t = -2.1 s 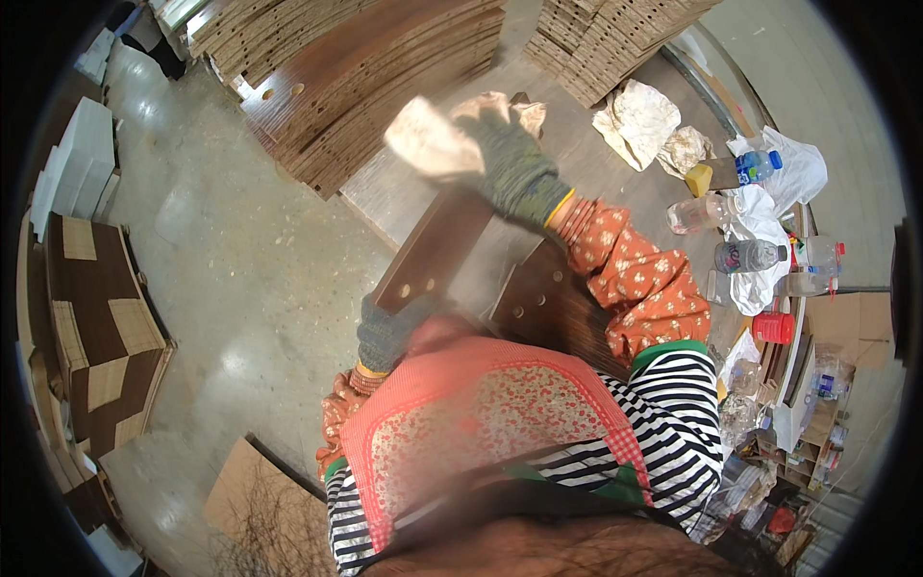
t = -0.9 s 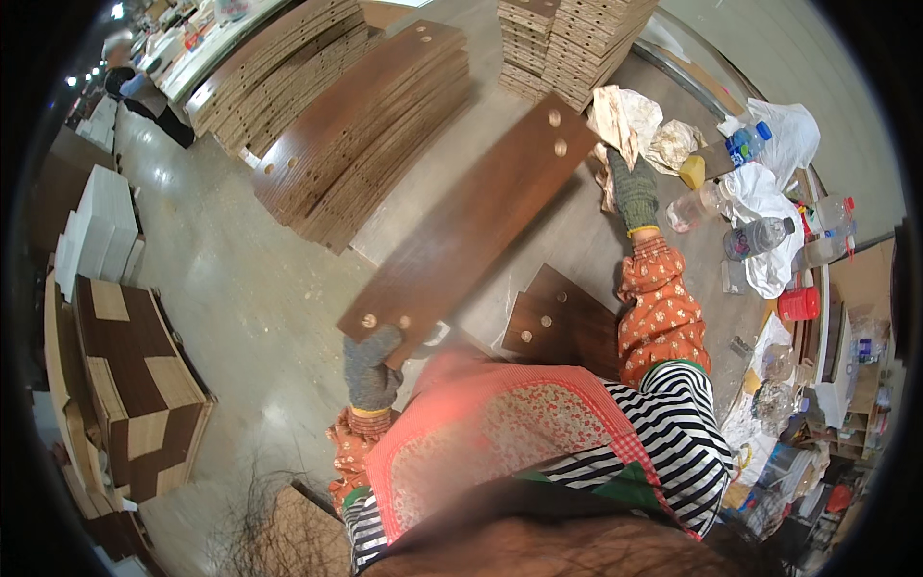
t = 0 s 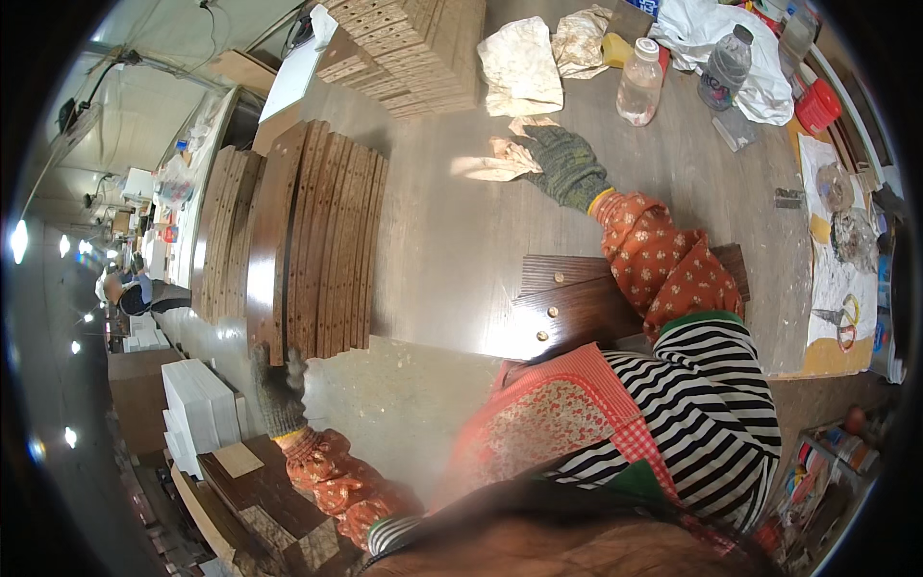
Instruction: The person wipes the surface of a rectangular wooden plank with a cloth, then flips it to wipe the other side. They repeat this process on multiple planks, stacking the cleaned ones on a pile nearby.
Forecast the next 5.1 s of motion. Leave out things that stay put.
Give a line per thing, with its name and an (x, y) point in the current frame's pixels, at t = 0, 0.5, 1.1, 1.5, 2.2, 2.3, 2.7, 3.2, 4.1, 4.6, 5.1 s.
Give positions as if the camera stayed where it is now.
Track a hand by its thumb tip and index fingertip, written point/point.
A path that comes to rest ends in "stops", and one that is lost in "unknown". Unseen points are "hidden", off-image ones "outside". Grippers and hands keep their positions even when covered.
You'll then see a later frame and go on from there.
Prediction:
brown wooden plank: (606, 300) (606, 300) (660, 295) (671, 286) (679, 259) (683, 259) (718, 227) (653, 259) (638, 288) (647, 267) (651, 263)
brown wooden plank: (591, 268) (647, 286) (707, 307) (689, 308) (711, 265) (717, 268) (750, 252) (676, 287) (720, 289) (754, 291) (754, 291)
stained beige cloth: (500, 159) (493, 143) (629, 280) (770, 216) (725, 173) (739, 164) (683, 270) (615, 319) (469, 348) (574, 223) (557, 247)
left hand: (256, 346)/(273, 338) (387, 361)/(367, 337) (582, 326)/(593, 269) (586, 335)/(592, 261) (617, 334)/(591, 280) (604, 333)/(576, 290) (648, 344)/(617, 293) (597, 362)/(575, 340) (462, 373)/(436, 361) (576, 239)/(527, 197) (594, 353)/(572, 298)
right hand: (523, 171)/(513, 133) (514, 145)/(514, 118) (641, 282)/(641, 254) (767, 249)/(784, 229) (738, 192)/(739, 171) (749, 186)/(751, 168) (669, 306)/(659, 258) (668, 232)/(664, 193) (691, 222)/(685, 184) (771, 214)/(777, 187) (806, 230)/(810, 199)

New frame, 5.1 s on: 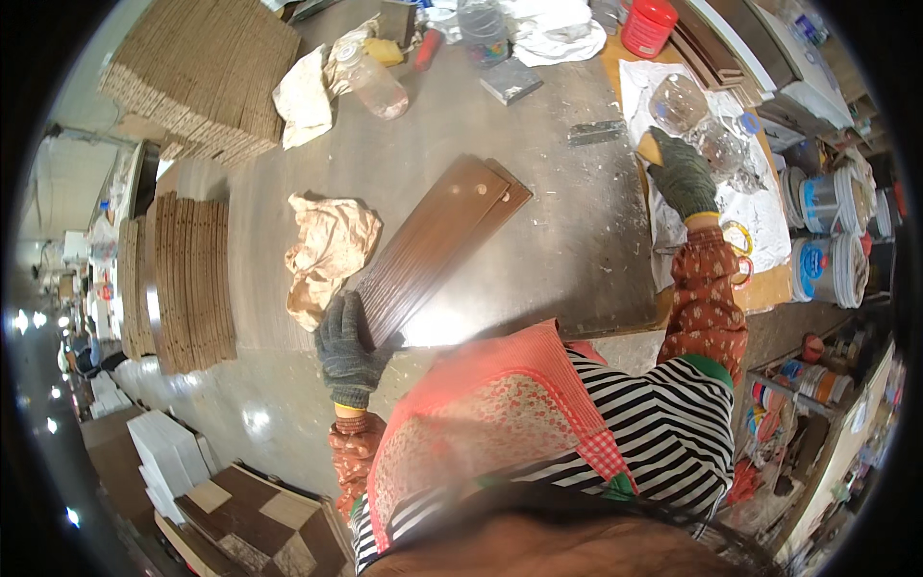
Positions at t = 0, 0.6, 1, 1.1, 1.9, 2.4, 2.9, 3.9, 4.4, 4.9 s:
brown wooden plank: (428, 242) (429, 248) (430, 249) (434, 246) (436, 243) (435, 242) (432, 243) (416, 251) (399, 234) (403, 218)
brown wooden plank: (473, 238) (486, 226) (439, 280) (438, 280) (429, 257) stops
small yellow sandpaper piece: (650, 149) (482, 242) (378, 347) (397, 335) (441, 278) (481, 231) (540, 172) (453, 207) (498, 99) (335, 296)
left hand: (398, 335)/(353, 290) (362, 309)/(356, 284) (366, 307)/(364, 286) (365, 303)/(365, 281) (360, 304)/(360, 284) (353, 305)/(353, 283) (386, 348)/(373, 313) (375, 342)/(365, 311) (366, 340)/(354, 316) (364, 346)/(363, 332)
right hand: (653, 162)/(652, 128) (487, 259)/(483, 217) (394, 359)/(379, 340) (400, 353)/(389, 330) (452, 294)/(436, 277) (489, 251)/(472, 232) (532, 180)/(541, 146) (458, 223)/(445, 205) (502, 111)/(499, 84) (354, 320)/(327, 301)

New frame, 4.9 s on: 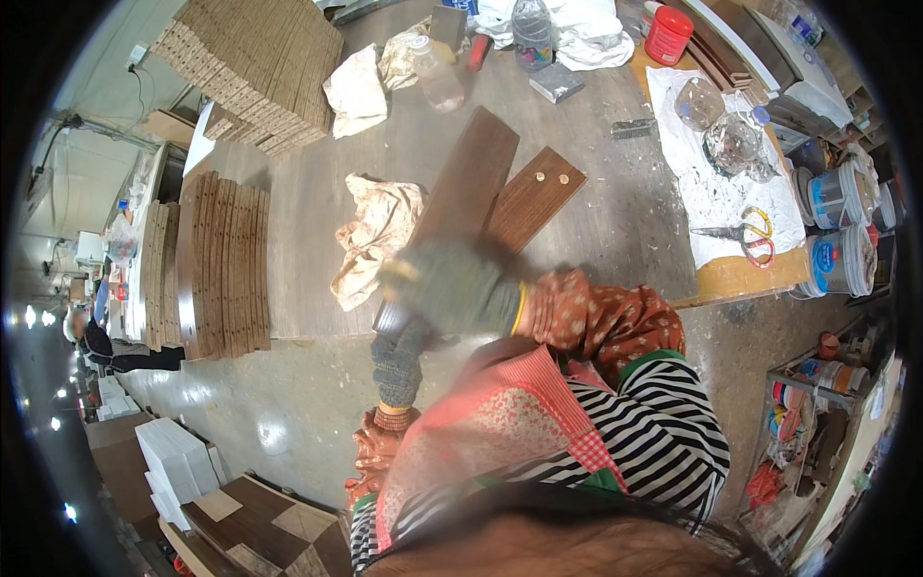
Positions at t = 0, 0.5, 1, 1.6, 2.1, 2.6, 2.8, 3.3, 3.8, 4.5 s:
brown wooden plank: (461, 202) (447, 241) (452, 230) (455, 261) (461, 237) (430, 275) (427, 280) (424, 291) (417, 263) (395, 256)
small yellow sandpaper piece: (399, 270) (480, 117) (492, 98) (444, 162) (392, 364) (446, 141) (422, 165) (444, 178) (408, 395) (410, 363)
left hand: (418, 330)/(416, 317) (423, 337)/(422, 322) (421, 339)/(425, 329) (443, 343)/(433, 326) (449, 364)/(433, 351) (429, 395)/(417, 371) (428, 395)/(416, 368) (389, 386)/(401, 373) (405, 380)/(384, 363) (378, 349)/(378, 333)
right hand: (415, 297)/(389, 277) (486, 140)/(469, 123) (501, 114)/(486, 96) (476, 173)/(454, 165) (420, 381)/(395, 362) (451, 153)/(437, 132) (435, 171)/(418, 156) (467, 183)/(449, 166) (435, 399)/(412, 389) (437, 365)/(414, 355)

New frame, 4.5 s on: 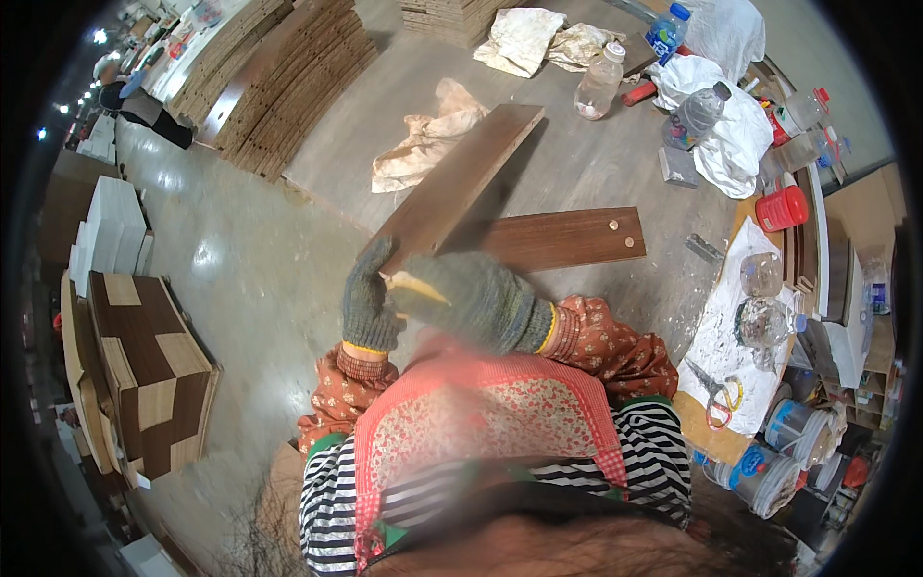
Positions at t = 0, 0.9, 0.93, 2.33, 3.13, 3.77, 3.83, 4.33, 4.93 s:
brown wooden plank: (454, 188) (476, 227) (474, 228) (514, 227) (486, 231) (331, 178) (322, 177) (364, 160) (392, 143)
stained beige cloth: (430, 138) (430, 138) (430, 138) (430, 138) (430, 138) (430, 138) (430, 138) (515, 79) (314, 182)
small yellow sandpaper piece: (417, 287) (556, 172) (553, 172) (462, 270) (673, 190) (728, 264) stops
left hand: (380, 253)/(386, 239) (392, 317)/(373, 286) (387, 315)/(385, 287) (408, 313)/(412, 279) (386, 309)/(392, 277) (285, 294)/(278, 260) (283, 293)/(276, 258) (316, 249)/(318, 219) (341, 248)/(333, 233)
right hand: (425, 305)/(412, 282) (558, 189)/(559, 152) (556, 188)/(554, 152) (471, 301)/(451, 280) (668, 206)/(670, 183) (478, 183)/(473, 128) (448, 181)/(444, 127) (514, 90)/(525, 79) (347, 199)/(329, 177)

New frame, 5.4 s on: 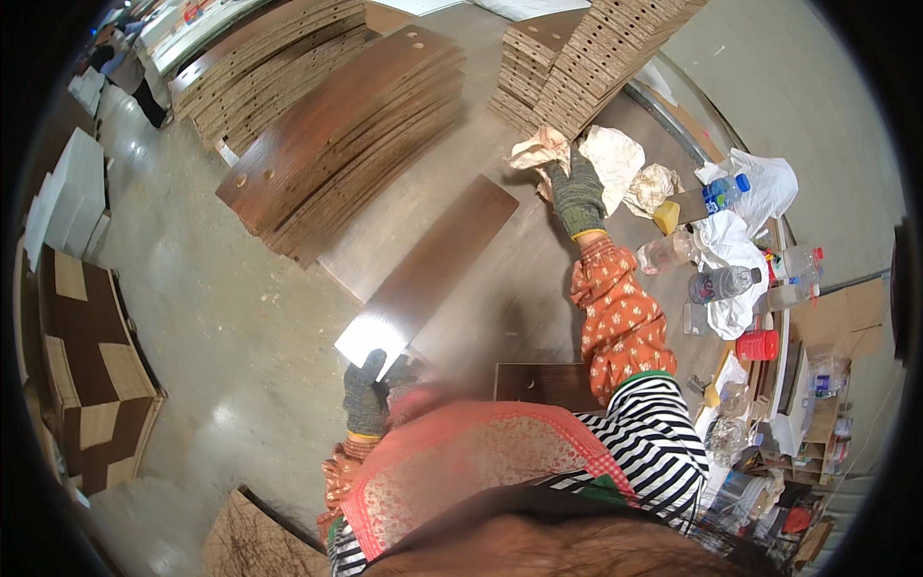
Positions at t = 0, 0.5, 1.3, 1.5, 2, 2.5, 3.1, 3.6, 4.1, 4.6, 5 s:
brown wooden plank: (430, 271) (417, 284) (209, 283) (232, 275) (356, 262) (421, 289) (481, 242) (446, 275) (459, 265) (436, 281) (364, 292)
stained beige cloth: (544, 153) (467, 206) (475, 144) (390, 201) (459, 285) (496, 246) (489, 217) (464, 230) (415, 301) (269, 355) (422, 293)
left hand: (374, 354)/(380, 343) (373, 358)/(377, 344) (246, 489)/(259, 459) (249, 482)/(265, 450) (291, 420)/(303, 395) (364, 358)/(373, 347) (371, 341)/(379, 331) (348, 339)/(334, 327) (446, 332)/(403, 282) (265, 360)/(252, 343) (446, 302)/(428, 270)
right hand: (540, 170)/(554, 158) (478, 220)/(479, 193) (473, 167)/(486, 140) (401, 221)/(394, 201) (469, 302)/(454, 270) (503, 288)/(492, 258) (495, 238)/(502, 201) (476, 261)/(471, 224) (418, 335)/(406, 291) (485, 300)/(468, 234) (467, 303)/(457, 257)

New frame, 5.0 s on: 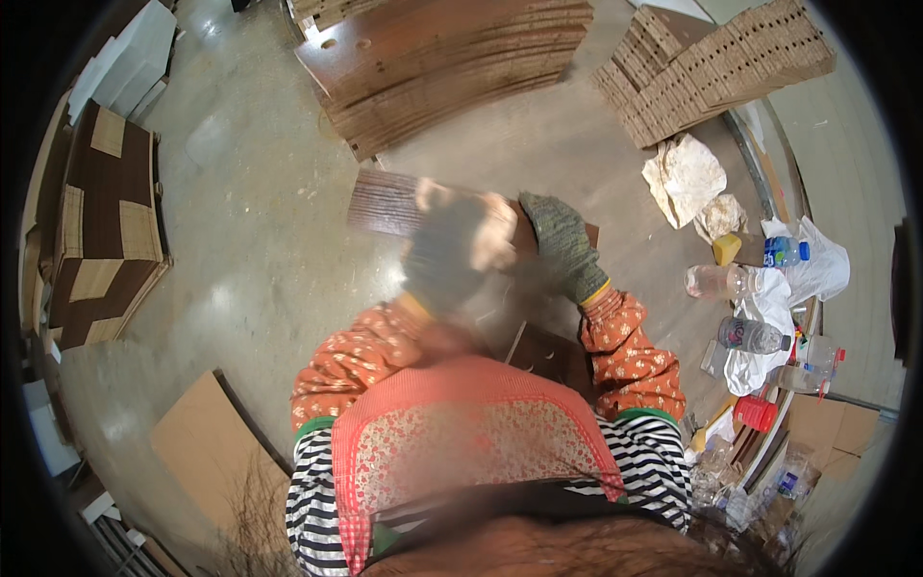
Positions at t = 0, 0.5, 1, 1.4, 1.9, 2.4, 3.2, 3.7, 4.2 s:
brown wooden plank: (411, 206) (464, 225) (460, 225) (479, 239) (479, 240) (488, 238) (544, 232) (504, 262) (584, 207)
stained beige cloth: (476, 224) (346, 195) (323, 198) (357, 218) (296, 226) (586, 197) (413, 228) (540, 235) (468, 240)
left hand: (495, 242)/(490, 203) (361, 210)/(341, 188) (338, 188)/(334, 177) (373, 228)/(366, 207) (320, 226)/(314, 209) (366, 239)/(359, 224) (430, 272)/(426, 255) (447, 298)/(449, 276) (440, 302)/(438, 282)
right hand: (512, 253)/(519, 203) (504, 269)/(516, 198) (510, 267)/(520, 201) (531, 272)/(528, 207) (516, 286)/(516, 202) (590, 224)/(598, 198) (420, 255)/(407, 220) (539, 248)/(528, 215) (454, 256)/(449, 237)

